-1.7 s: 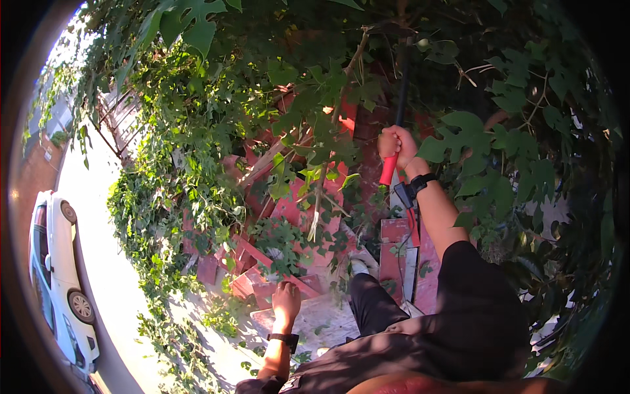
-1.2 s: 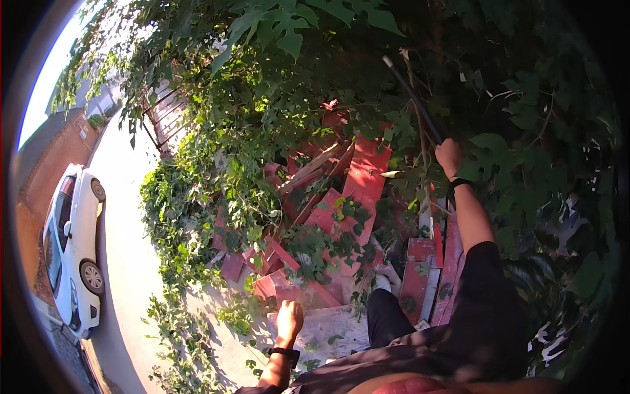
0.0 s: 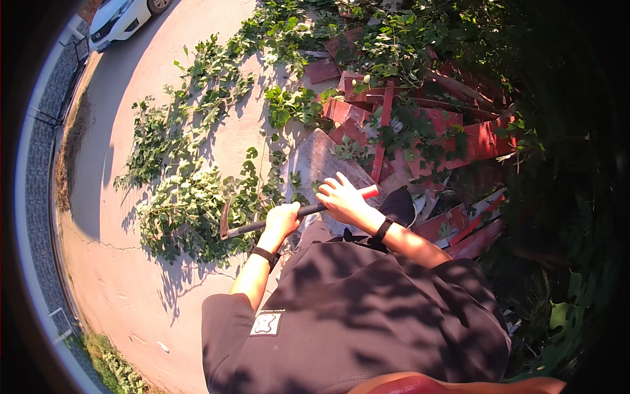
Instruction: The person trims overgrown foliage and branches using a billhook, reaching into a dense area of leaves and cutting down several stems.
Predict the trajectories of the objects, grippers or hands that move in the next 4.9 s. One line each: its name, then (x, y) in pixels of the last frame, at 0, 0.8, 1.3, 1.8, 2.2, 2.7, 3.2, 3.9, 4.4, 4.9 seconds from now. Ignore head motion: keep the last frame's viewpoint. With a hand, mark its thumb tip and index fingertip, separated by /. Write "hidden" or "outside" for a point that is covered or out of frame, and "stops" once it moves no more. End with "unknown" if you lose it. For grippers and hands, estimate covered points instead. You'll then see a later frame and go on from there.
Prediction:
billhook with black shaft and red grip: (293, 215) (241, 191) (199, 117) (184, 62) (209, 14) (293, 0) outside outside outside (355, 8)
left hand: (299, 218)/(294, 213) (250, 190)/(248, 188) (211, 116)/(207, 112) (198, 63)/(197, 60) (204, 14)/(206, 9) outside outside outside outside (315, 3)/(312, 3)
right hand: (327, 207)/(323, 197) (285, 172)/(273, 152) (248, 103)/(252, 101) (223, 46)/(227, 46) (232, 18)/(236, 20) (292, 8)/(294, 13) outside outside (353, 0)/(352, 2) (362, 7)/(364, 11)

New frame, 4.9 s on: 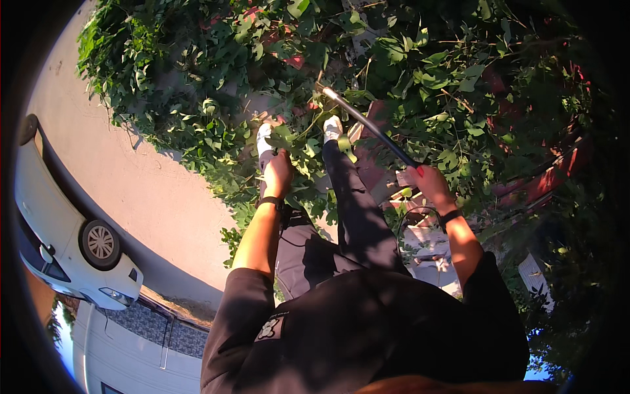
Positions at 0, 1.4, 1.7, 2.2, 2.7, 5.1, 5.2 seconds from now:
billhook with black shaft and red grip: (373, 128) (346, 100) (387, 145) (421, 122) (380, 115) (441, 93) (440, 87)
left hand: (287, 160)/(285, 163) (246, 138)/(240, 124) (227, 144)/(220, 130) (232, 135)/(223, 124) (237, 152)/(228, 146) (211, 155)/(204, 165) (209, 153)/(201, 162)
right hand: (408, 167)/(417, 177) (380, 177)/(390, 189) (409, 206)/(411, 216) (432, 186)/(434, 191) (418, 164)/(422, 164) (429, 164)/(432, 170) (429, 163)/(432, 170)

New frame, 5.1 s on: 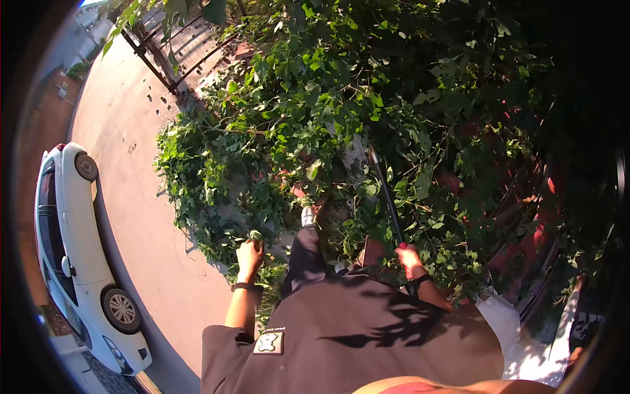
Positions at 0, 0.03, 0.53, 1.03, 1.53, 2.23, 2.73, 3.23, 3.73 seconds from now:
billhook with black shaft and red grip: (389, 202) (387, 199) (374, 184) (383, 172) (397, 143) (386, 128) (388, 140) (386, 120) (404, 96)
thin forked leafy stem: (330, 84) (330, 84) (330, 84) (330, 84) (347, 74) (330, 71) (279, 132) hidden hidden
left hand: (262, 241)/(256, 247) (260, 240)/(255, 245) (268, 175)/(265, 174) (342, 111)/(340, 107) (333, 102)/(329, 105) (330, 91)/(327, 95) (254, 149)/(250, 157) (269, 127)/(269, 122) (414, 6)/outside
right hand: (396, 250)/(399, 253) (395, 249)/(399, 253) (371, 238)/(377, 243) (388, 213)/(392, 218) (407, 177)/(411, 181) (396, 150)/(398, 150) (390, 182)/(393, 187) (387, 166)/(391, 172) (398, 148)/(400, 154)

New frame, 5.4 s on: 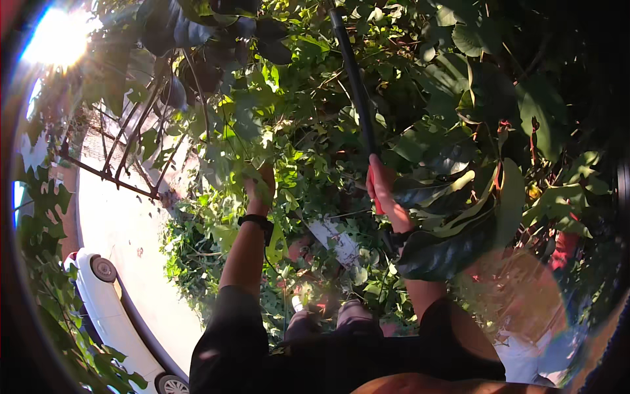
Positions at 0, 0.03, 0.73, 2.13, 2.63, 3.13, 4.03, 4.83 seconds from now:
billhook with black shaft and red grip: (359, 97) (361, 88) (396, 200) (390, 204) (395, 241) (413, 105) (412, 257) (391, 252)
sprig with broad bright green leaves: (246, 143) (254, 142) (268, 155) hidden hidden hidden hidden hidden
long pale leafy stem: hidden hidden (317, 111) (317, 111) (320, 121) (313, 125) (270, 237) hidden
left hand: (272, 168)/(269, 172) (277, 169)/(273, 174) (282, 179)/(278, 177) (312, 172)/(302, 156) (312, 154)/(307, 155) (310, 175)/(306, 183) (230, 261)/(226, 268) (277, 251)/(275, 241)
right hand: (373, 166)/(373, 190) (372, 146)/(372, 172) (396, 242)/(391, 260) (395, 259)/(392, 278) (386, 299)/(387, 309) (404, 171)/(410, 176) (396, 311)/(397, 316) (390, 308)/(393, 313)

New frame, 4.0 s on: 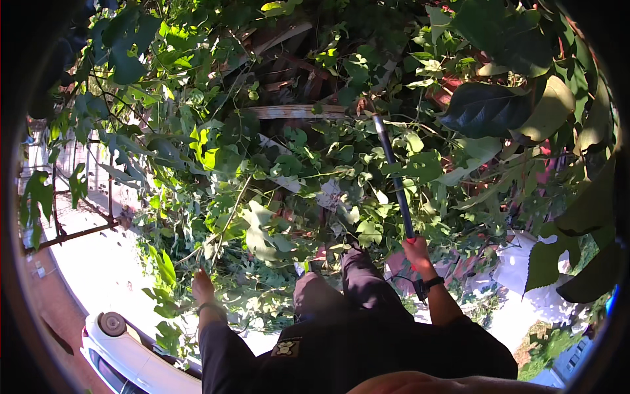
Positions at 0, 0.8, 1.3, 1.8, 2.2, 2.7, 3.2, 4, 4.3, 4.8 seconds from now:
billhook with black shaft and red grip: (396, 177) (370, 179) (333, 210) (306, 221) (420, 195) (539, 200) hidden (469, 293) hidden hidden
left hand: (201, 268)/(202, 277) (244, 235)/(236, 224) (221, 268)/(213, 260) (196, 325)/(179, 321) unknown
right hand: (401, 243)/(405, 247) (393, 242)/(398, 245) (357, 272)/(362, 272) (338, 274)/(342, 273) (412, 272)/(417, 276) (437, 291)/(442, 290) (501, 211)/(504, 222) (416, 310)/(401, 311) unknown

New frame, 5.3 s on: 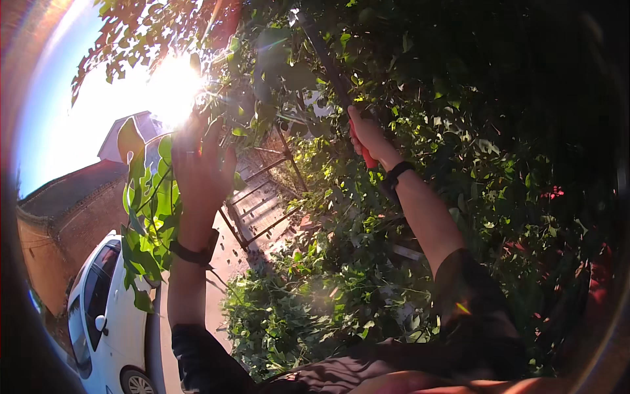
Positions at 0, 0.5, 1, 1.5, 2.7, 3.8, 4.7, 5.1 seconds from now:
billhook with black shaft and red grip: (335, 79) (354, 132) (405, 135) (401, 143) (408, 154) (445, 337) (424, 102) outside
long drooping leafy branch bunch: (182, 158) (291, 152) (339, 147) (356, 177) (335, 233) (255, 329) hidden hidden
left hand: (229, 145)/(217, 117) (306, 168)/(290, 166) (348, 162)/(338, 164) (358, 211)/(360, 216) (310, 265)/(316, 265) (271, 351)/(263, 342) (264, 292)/(254, 282) (236, 265)/(228, 257)
right hand: (350, 108)/(352, 135) (375, 166)/(381, 190) (421, 169)/(425, 194) (434, 194)/(439, 218) (431, 209)/(437, 207) (432, 373)/(432, 376) (438, 167)/(431, 191) (328, 20)/(333, 43)

